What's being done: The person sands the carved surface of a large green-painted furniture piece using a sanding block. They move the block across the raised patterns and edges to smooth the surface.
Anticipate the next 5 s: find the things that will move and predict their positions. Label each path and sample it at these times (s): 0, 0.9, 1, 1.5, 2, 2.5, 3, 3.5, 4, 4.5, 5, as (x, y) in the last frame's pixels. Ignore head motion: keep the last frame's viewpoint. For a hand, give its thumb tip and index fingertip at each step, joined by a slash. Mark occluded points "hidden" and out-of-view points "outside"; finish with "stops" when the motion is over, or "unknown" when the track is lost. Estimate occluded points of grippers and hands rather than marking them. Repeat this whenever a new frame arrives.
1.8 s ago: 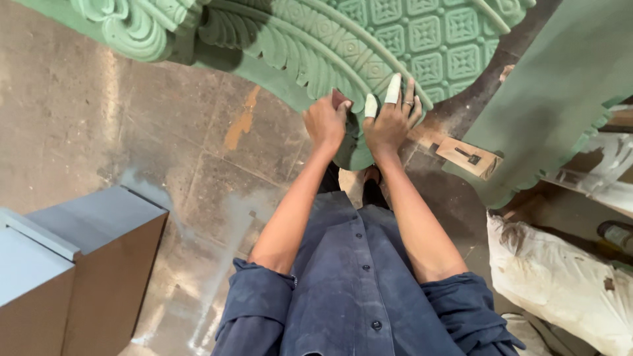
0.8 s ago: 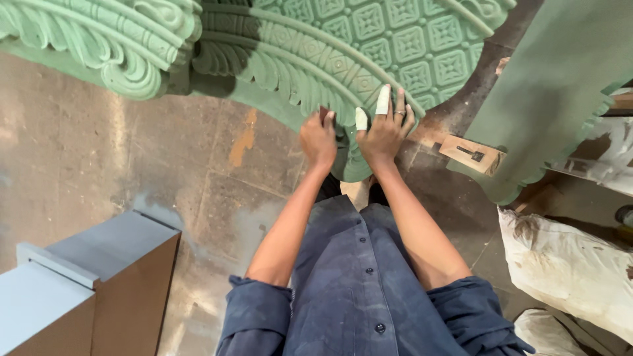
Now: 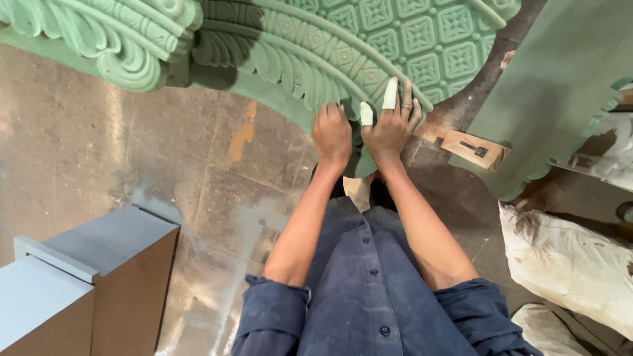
small folded reddish-brown sandpaper piece: (338, 106) (335, 137) (326, 135) (327, 144) (317, 136) (284, 133) (247, 125) (249, 120) (255, 141) (252, 133) (269, 125)
left hand: (342, 107)/(338, 108) (338, 144)/(337, 142) (330, 143)/(328, 140) (321, 134)/(328, 131) (309, 133)/(315, 128) (277, 125)/(286, 121) (231, 119)/(242, 114) (255, 112)/(257, 119) (244, 137)/(264, 138) (244, 136)/(263, 133) (259, 133)/(287, 121)
right hand: (366, 102)/(397, 77) (365, 103)/(393, 80) (366, 102)/(396, 79) (366, 117)/(385, 96) (326, 133)/(330, 127) (279, 135)/(297, 115) (246, 141)/(266, 123) (240, 146)/(255, 111) (244, 154)/(259, 144) (243, 145)/(259, 133) (254, 144)/(284, 119)

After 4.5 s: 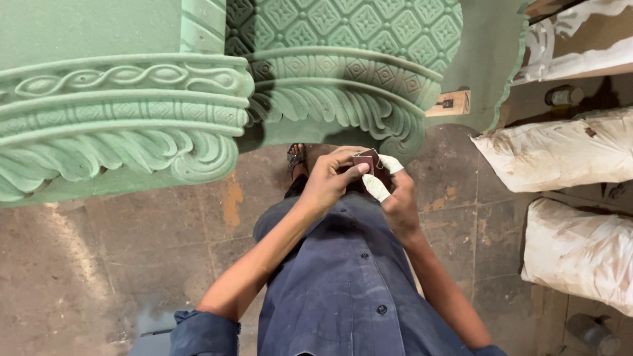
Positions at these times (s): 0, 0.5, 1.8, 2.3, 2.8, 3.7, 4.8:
small folded reddish-brown sandpaper piece: (366, 163) (370, 150) (376, 138) (380, 132) (364, 121) (362, 121) (386, 143)
left hand: (367, 167)/(373, 158) (369, 160)/(375, 140) (375, 131)/(378, 128) (325, 110)/(317, 97) (330, 108)/(319, 95) stops
right hand: (368, 176)/(368, 161) (368, 172)/(383, 138) (376, 144)/(381, 135) (381, 137)/(383, 130) (366, 132)/(369, 126) (362, 119)/(364, 114) (386, 146)/(389, 138)

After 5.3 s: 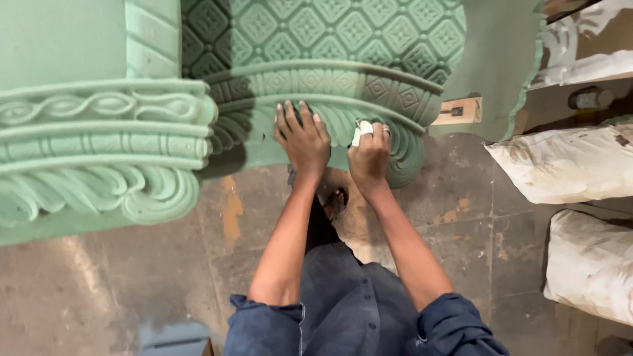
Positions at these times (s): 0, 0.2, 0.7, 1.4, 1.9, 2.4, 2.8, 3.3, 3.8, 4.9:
small folded reddish-brown sandpaper piece: (358, 125) (364, 134) (361, 116) (328, 107) (338, 127) (346, 121) (333, 135) (328, 120) (316, 113) (331, 169)
left hand: (317, 115)/(304, 100) (317, 114)/(304, 100) (317, 114)/(302, 100) (310, 116)/(297, 99) (311, 116)/(299, 96) (310, 119)/(295, 97) (307, 121)/(297, 101) (288, 115)/(286, 93) (288, 117)/(285, 93) (339, 174)/(338, 176)
right hand: (368, 145)/(367, 132) (365, 139)/(364, 125) (362, 140)/(362, 125) (336, 126)/(335, 115) (340, 127)/(337, 116) (342, 132)/(351, 118) (339, 148)/(337, 126) (342, 141)/(330, 110) (330, 141)/(322, 110) (341, 182)/(342, 160)

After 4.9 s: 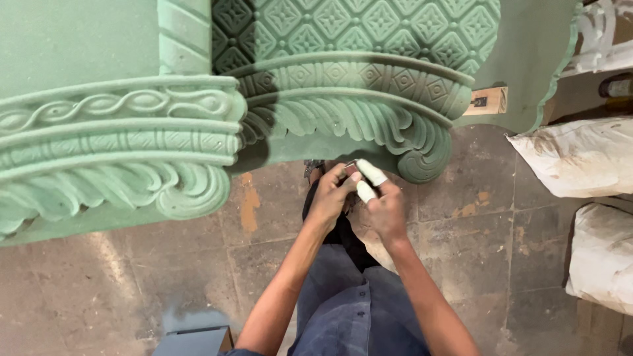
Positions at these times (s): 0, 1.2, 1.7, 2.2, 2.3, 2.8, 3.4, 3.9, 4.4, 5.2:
small folded reddish-brown sandpaper piece: (352, 171) (356, 136) (362, 138) hidden hidden hidden hidden (351, 138) (352, 132) hidden
left hand: (359, 176)/(358, 178) (364, 135)/(355, 134) (366, 134)/(361, 137) (366, 134)/(360, 129) (370, 134)/(363, 129) (367, 168)/(365, 173) (374, 146)/(368, 139) (353, 134)/(350, 137) (351, 135)/(349, 133) (352, 130)/(350, 132)
right hand: (362, 185)/(363, 163) (416, 101)/(417, 83) (386, 108)/(384, 88) (385, 119)/(384, 95) (386, 119)/(385, 96) (387, 116)/(386, 94) (388, 116)/(387, 93) (388, 111)/(387, 89) (388, 107)/(387, 85) (389, 114)/(388, 91)

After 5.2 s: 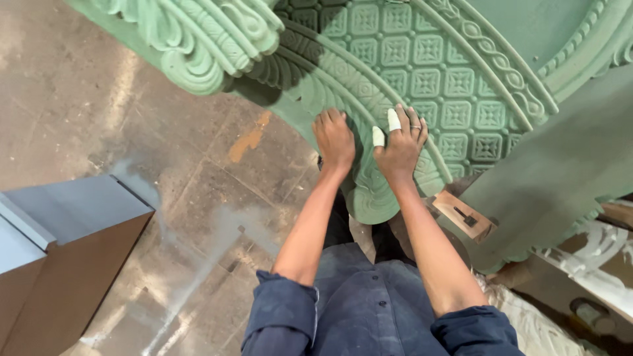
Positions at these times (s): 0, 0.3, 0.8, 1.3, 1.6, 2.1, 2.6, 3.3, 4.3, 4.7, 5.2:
small folded reddish-brown sandpaper piece: hidden hidden (340, 140) (343, 151) (351, 134) (311, 119) (289, 104) (345, 142) (371, 160) (355, 130) (351, 111)
left hand: (343, 114)/(340, 114) (344, 107)/(341, 106) (347, 136)/(340, 130) (343, 137)/(337, 142) (329, 152)/(340, 108) (302, 121)/(321, 111) (306, 122)/(306, 116) (357, 136)/(343, 162) (357, 177)/(367, 156) (316, 107)/(313, 88) (339, 82)/(328, 55)
right hand: (379, 128)/(393, 111) (376, 125)/(392, 108) (379, 125)/(391, 109) (348, 166)/(350, 145) (360, 148)/(354, 132) (310, 140)/(322, 126) (293, 158)/(339, 136) (361, 195)/(380, 181) (373, 160)/(378, 152) (353, 130)/(358, 122) (352, 112)/(357, 108)

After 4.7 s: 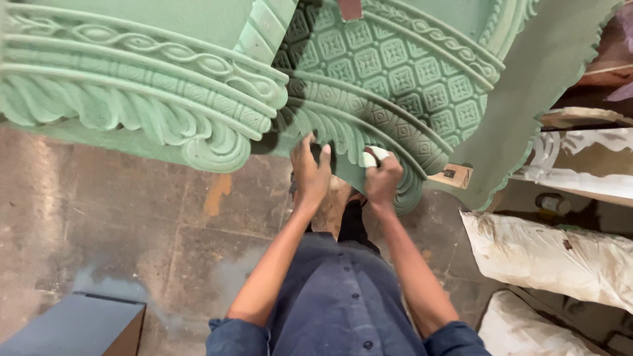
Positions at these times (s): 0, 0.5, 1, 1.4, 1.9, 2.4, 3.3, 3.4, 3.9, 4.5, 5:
small folded reddish-brown sandpaper piece: (372, 155) (353, 139) (350, 134) (344, 123) (338, 143) (333, 127) (325, 136) (329, 116) (334, 138) hidden hidden
left hand: (327, 150)/(312, 134) (328, 119)/(307, 99) (328, 115)/(308, 95) (309, 123)/(299, 103) (308, 121)/(300, 100) (311, 120)/(301, 99) (307, 126)/(301, 112) (308, 129)/(303, 114) (307, 134)/(304, 119) (300, 114)/(299, 109) (297, 112)/(290, 100)
right hand: (371, 155)/(371, 147) (355, 140)/(358, 135) (349, 128)/(350, 121) (351, 135)/(351, 129) (340, 148)/(341, 142) (332, 144)/(335, 134) (328, 136)/(331, 121) (332, 137)/(332, 122) (331, 148)/(337, 138) (319, 145)/(321, 116) (315, 146)/(313, 117)

